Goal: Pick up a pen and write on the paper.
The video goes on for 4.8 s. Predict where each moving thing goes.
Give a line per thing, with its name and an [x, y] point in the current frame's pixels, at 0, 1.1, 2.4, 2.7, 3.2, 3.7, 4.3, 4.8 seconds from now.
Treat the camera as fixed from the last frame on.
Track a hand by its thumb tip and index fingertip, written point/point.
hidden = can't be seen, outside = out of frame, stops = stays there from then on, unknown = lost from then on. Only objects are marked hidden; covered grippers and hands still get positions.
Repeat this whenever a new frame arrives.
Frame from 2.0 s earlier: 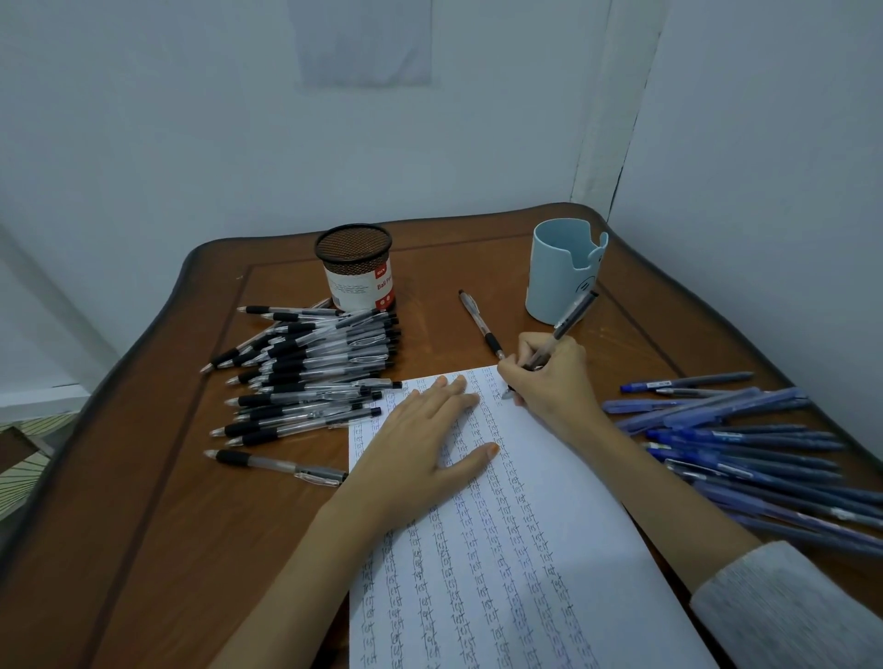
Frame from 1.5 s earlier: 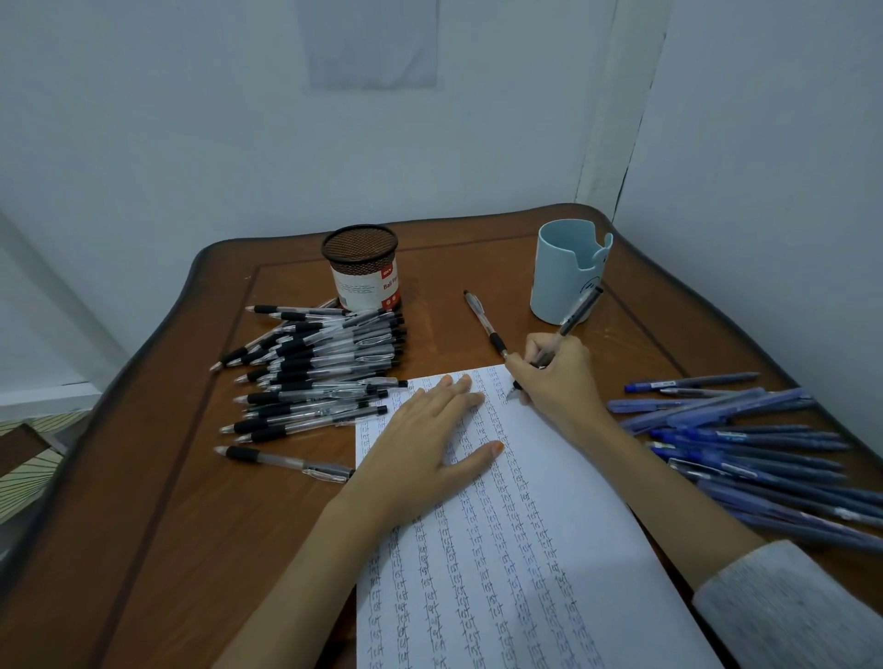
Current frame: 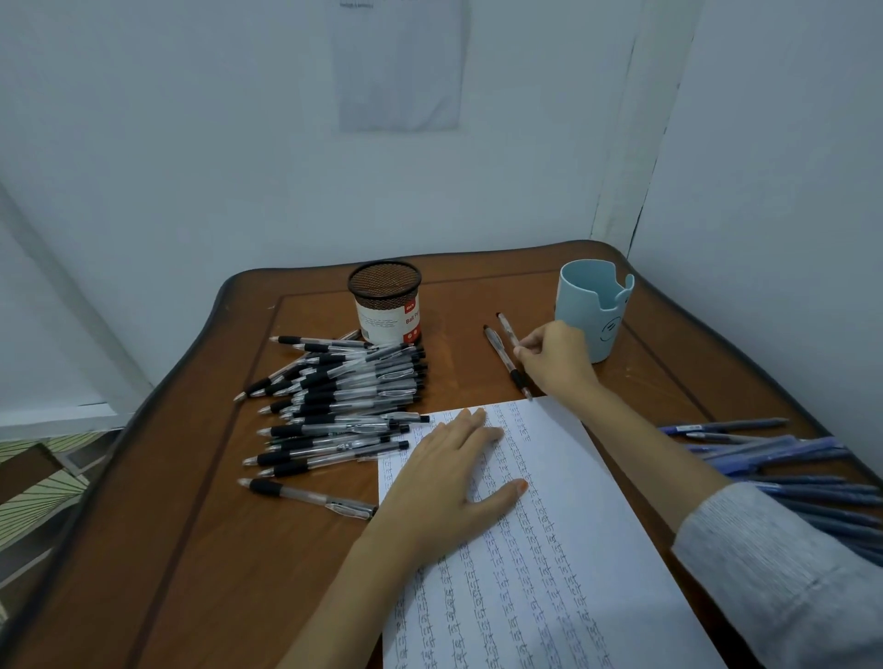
clear pen with black grip: hidden [374, 352] [582, 443] [561, 402] [582, 379] stops
left hand: [524, 476]/[508, 416] [527, 475]/[503, 404] [476, 565]/[475, 513] stops
right hand: [518, 343]/[519, 343] [422, 339]/[416, 337] [542, 385]/[517, 365] [540, 362]/[512, 395] [526, 370]/[537, 400] [533, 404]/[554, 416] stops

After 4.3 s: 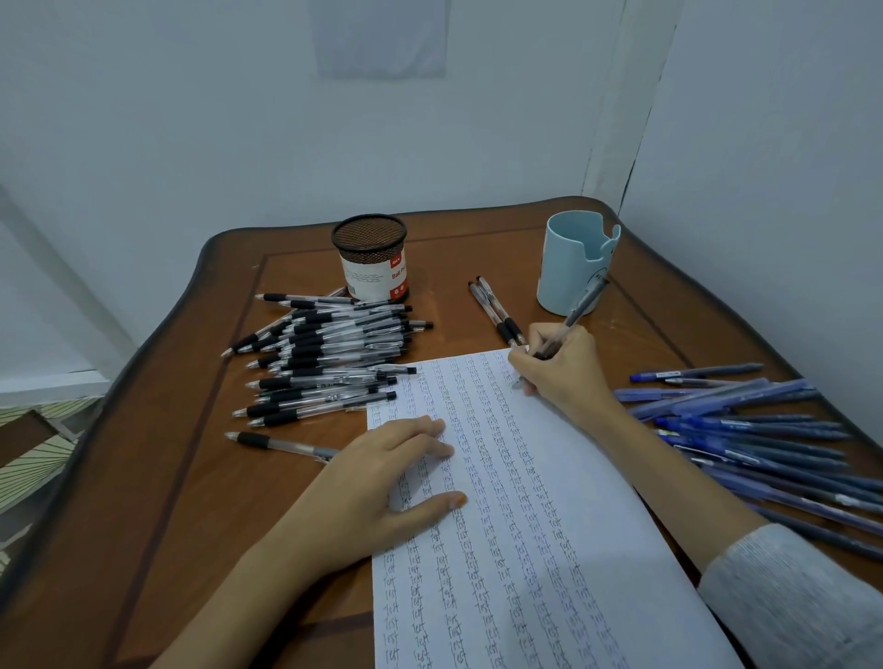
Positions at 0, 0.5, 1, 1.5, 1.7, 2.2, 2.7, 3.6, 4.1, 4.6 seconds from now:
clear pen with black grip: [563, 331] [563, 330] [563, 327] [562, 325] [539, 324] [540, 339] [508, 316] [493, 303] [500, 305] [500, 305]
clear pen with black grip: hidden hidden hidden hidden hidden [354, 374] [354, 374] [354, 374] [344, 374] [443, 324]
right hand: [516, 353]/[537, 363] [520, 354]/[536, 369] [518, 356]/[531, 364] [526, 315]/[528, 347] [532, 301]/[513, 323] [529, 298]/[500, 316] [497, 301]/[497, 291] [479, 303]/[489, 308] [395, 373]/[394, 360] [488, 280]/[477, 284]

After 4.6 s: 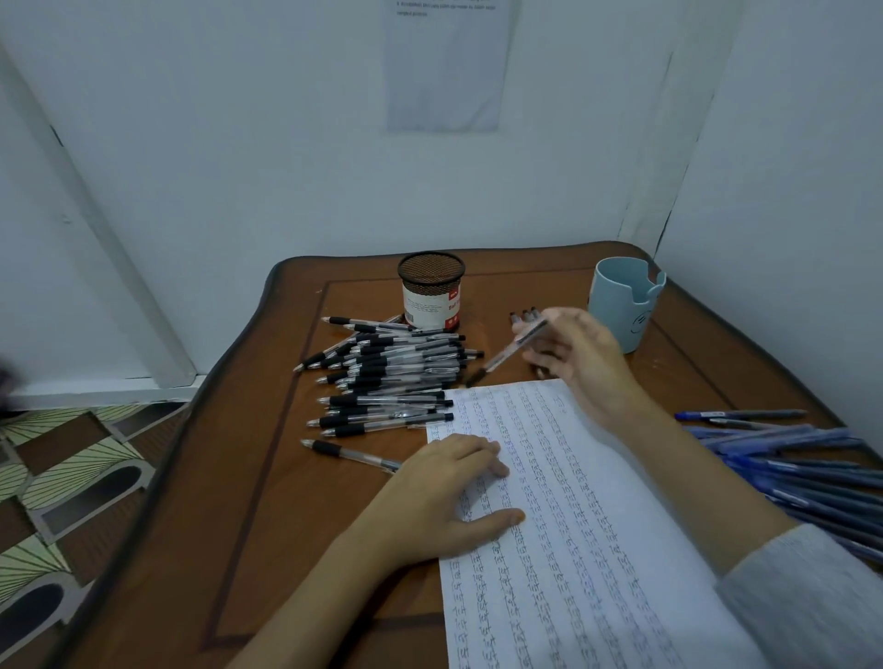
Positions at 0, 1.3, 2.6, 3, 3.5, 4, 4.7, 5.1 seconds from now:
clear pen with black grip: [505, 353] [611, 373] [616, 375] [616, 374] [618, 376] [617, 374] [595, 387] [591, 398]
right hand: [546, 316]/[536, 319] [570, 359]/[564, 377] [570, 390]/[583, 402] [571, 390]/[585, 402] [573, 390]/[588, 402] [574, 388]/[588, 401] [575, 354]/[560, 343] [571, 357]/[550, 358]

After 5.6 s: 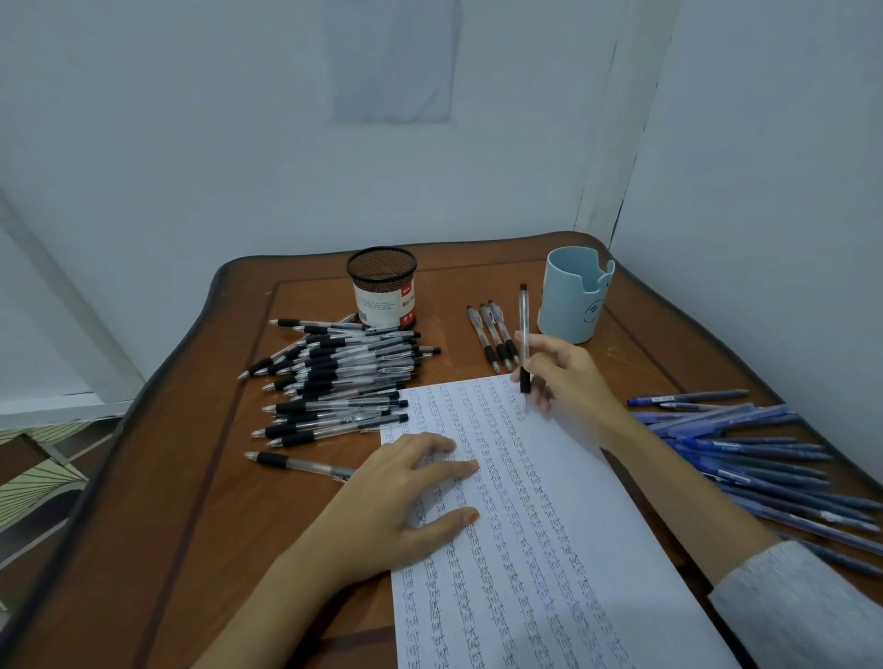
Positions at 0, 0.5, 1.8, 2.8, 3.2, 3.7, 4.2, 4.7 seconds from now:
clear pen with black grip: [524, 348] [515, 332] stops
clear pen with black grip: [308, 466] [308, 466] [547, 389] [587, 364] [577, 368] [569, 371] [573, 369] [577, 370]
left hand: [476, 512]/[484, 460] [474, 513]/[484, 458] [392, 453]/[405, 442] [457, 500]/[452, 456] stops
right hand: [526, 358]/[509, 336] [517, 334]/[520, 337] [554, 315]/[535, 323] [547, 339]/[544, 376] [523, 371]/[549, 395] [524, 385]/[539, 398] stops

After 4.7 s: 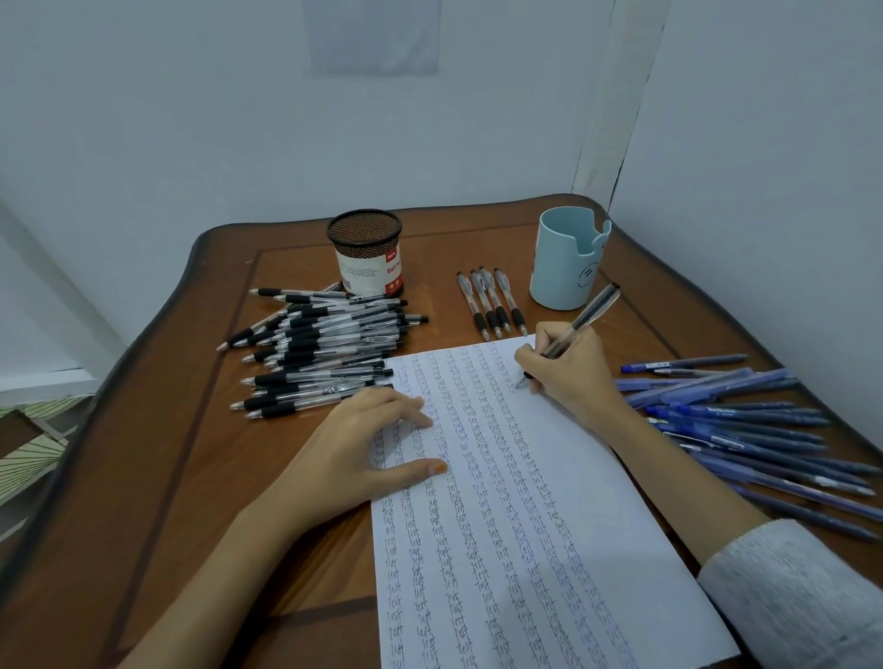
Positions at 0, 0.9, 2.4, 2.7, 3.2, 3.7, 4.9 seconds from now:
clear pen with black grip: [568, 335] [556, 335] [507, 295] [509, 296] stops
clear pen with black grip: [374, 324] [374, 324] [374, 324] [374, 324] [374, 303] [528, 311] [583, 335]
right hand: [521, 351]/[535, 365] [541, 302]/[520, 318] [493, 294]/[506, 306] [423, 301]/[426, 289] [422, 292]/[423, 286] [534, 231]/[507, 236] [512, 328]/[541, 362]

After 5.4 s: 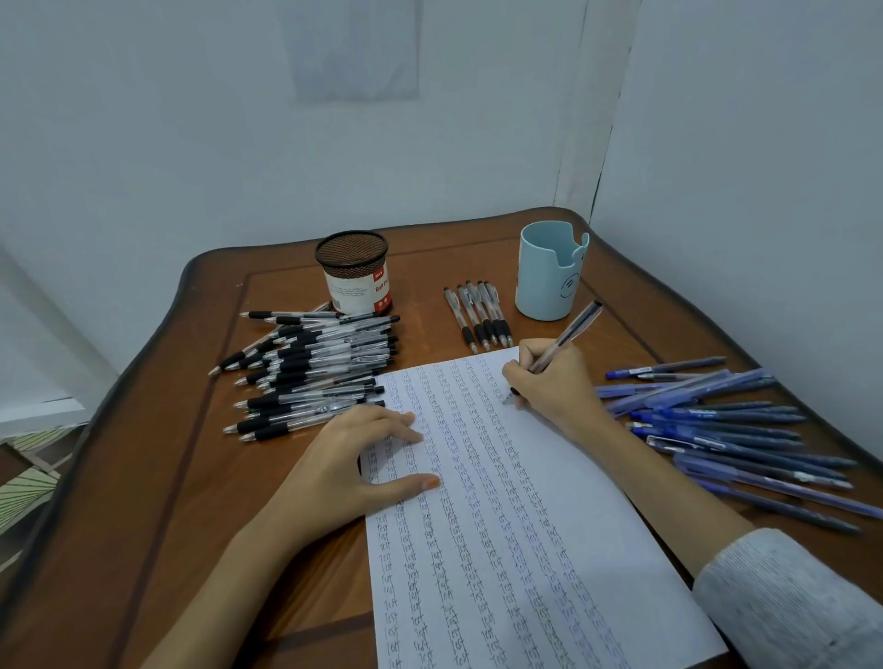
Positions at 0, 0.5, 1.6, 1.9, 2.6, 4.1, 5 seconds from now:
clear pen with black grip: [555, 350] [553, 352] [557, 351] [565, 338] [531, 361] [495, 310] [495, 310]
clear pen with black grip: hidden hidden hidden hidden hidden [335, 322] [541, 343]
right hand: [510, 368]/[520, 380] [511, 369]/[523, 382] [513, 369]/[525, 380] [521, 322]/[519, 351] [521, 325]/[507, 336] [387, 319]/[381, 299] [531, 254]/[520, 287]

